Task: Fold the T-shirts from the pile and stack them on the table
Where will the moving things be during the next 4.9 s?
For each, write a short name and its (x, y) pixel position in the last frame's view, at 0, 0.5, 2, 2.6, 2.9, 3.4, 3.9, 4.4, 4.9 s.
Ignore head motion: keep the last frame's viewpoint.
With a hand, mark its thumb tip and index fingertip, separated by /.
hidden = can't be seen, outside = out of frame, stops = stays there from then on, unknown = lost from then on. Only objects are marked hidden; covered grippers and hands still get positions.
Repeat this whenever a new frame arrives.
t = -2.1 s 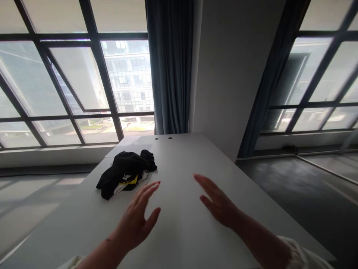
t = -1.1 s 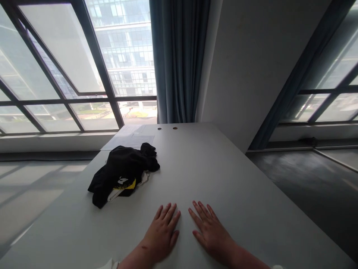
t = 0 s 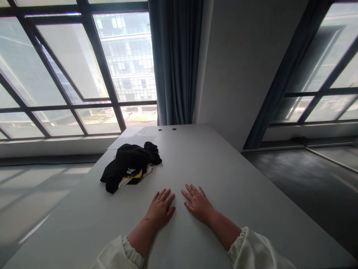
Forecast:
left hand: (173, 207)/(175, 194) (164, 202)/(167, 190) (164, 197)/(166, 187) (164, 197)/(166, 187) (164, 197)/(166, 187) (164, 197)/(166, 187) (155, 185)/(156, 175) (143, 163)/(137, 152) (144, 170)/(140, 158)
right hand: (185, 202)/(181, 190) (196, 198)/(191, 186) (188, 193)/(185, 183) (189, 193)/(185, 183) (189, 193)/(185, 183) (189, 193)/(185, 183) (191, 191)/(187, 183) (193, 191)/(188, 186) (193, 191)/(189, 186)

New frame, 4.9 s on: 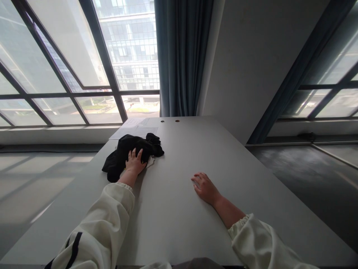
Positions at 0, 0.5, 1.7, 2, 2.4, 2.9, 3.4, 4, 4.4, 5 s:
black T-shirt with pink lettering: (140, 146) (135, 146) (127, 146) (140, 147) (153, 154) (156, 158) (155, 158) (164, 161) (167, 165) (167, 170)
black T-shirt with yellow and white print: (117, 165) (111, 163) (96, 163) (104, 163) stops
left hand: (146, 162)/(141, 150) (137, 163)/(131, 154) (122, 147)/(121, 145) (139, 139)/(141, 139) (168, 168)/(172, 164) (156, 174)/(156, 171) (165, 182)/(164, 174) (165, 179)/(164, 174) (160, 174)/(157, 171) (152, 173)/(149, 174)
right hand: (195, 185)/(191, 180) (195, 185)/(191, 180) (196, 185)/(191, 180) (196, 185)/(191, 180) (197, 184)/(192, 177) (194, 185)/(188, 179) (180, 173)/(177, 161) (195, 179)/(191, 175) (201, 185)/(196, 184) (194, 186)/(185, 183)

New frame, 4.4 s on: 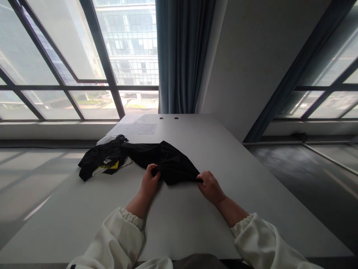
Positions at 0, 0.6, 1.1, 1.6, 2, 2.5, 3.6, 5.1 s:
black T-shirt with pink lettering: (168, 161) (167, 167) (167, 168) (172, 164) (172, 167) (171, 168) (174, 166) (175, 167)
left hand: (160, 171)/(157, 168) (152, 170)/(149, 171) (152, 177)/(151, 172) (141, 166)/(140, 166) (140, 168)/(139, 168) (137, 168)/(138, 167) (149, 170)/(152, 167) (157, 181)/(162, 175)
right hand: (201, 182)/(196, 180) (194, 183)/(185, 180) (192, 176)/(186, 177) (212, 167)/(211, 168) (223, 166)/(223, 167) (216, 172)/(211, 167) (212, 171)/(210, 168) (218, 181)/(216, 178)

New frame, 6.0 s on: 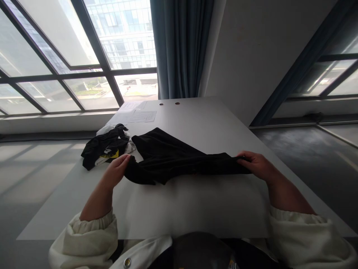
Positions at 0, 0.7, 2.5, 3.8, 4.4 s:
black T-shirt with pink lettering: (176, 159) (178, 166) (183, 175) (176, 170) (174, 164)
right hand: (236, 160)/(236, 160) (228, 163)/(227, 163) (231, 158)/(223, 154) (214, 147)/(211, 146) (194, 158)/(193, 153)

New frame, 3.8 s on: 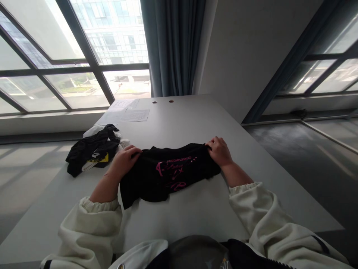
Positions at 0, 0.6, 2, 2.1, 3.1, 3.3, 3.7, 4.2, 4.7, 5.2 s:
black T-shirt with pink lettering: (171, 172) (169, 166) (172, 146) (173, 145) (170, 142) (170, 141) (168, 159) (172, 160) (173, 160) (175, 171)
left hand: (139, 154)/(142, 153) (147, 159)/(148, 156) (163, 140)/(162, 141) (163, 139)/(162, 139) (165, 154)/(164, 151) (158, 152)/(160, 151) (143, 162)/(144, 168) (158, 189)/(160, 178) (156, 182)/(158, 182) (132, 185)/(130, 190)
right hand: (208, 147)/(206, 146) (189, 159)/(188, 153) (189, 149)/(187, 147) (190, 147)/(187, 145) (183, 148)/(180, 146) (187, 147)/(183, 146) (198, 139)/(195, 138) (187, 176)/(183, 176) (184, 186)/(178, 179) (220, 172)/(214, 169)

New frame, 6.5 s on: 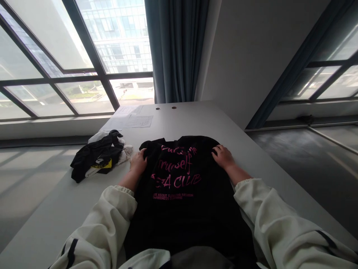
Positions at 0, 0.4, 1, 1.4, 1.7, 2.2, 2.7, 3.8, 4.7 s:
black T-shirt with pink lettering: (183, 191) (185, 188) (188, 189) (187, 189) (188, 189) (188, 192) (188, 193) (186, 183) (187, 185)
left hand: (146, 156)/(144, 149) (138, 160)/(142, 154) (134, 160)/(137, 155) (145, 158)/(146, 151) (152, 162)/(153, 163) (154, 162)/(149, 169) (157, 157)/(156, 151) (157, 147)/(156, 142) (143, 161)/(144, 154)
right hand: (212, 153)/(211, 150) (228, 152)/(226, 150) (240, 153)/(239, 150) (220, 157)/(214, 147) (216, 159)/(211, 152) (213, 164)/(210, 165) (219, 153)/(218, 147) (208, 143)/(209, 139) (236, 155)/(235, 153)

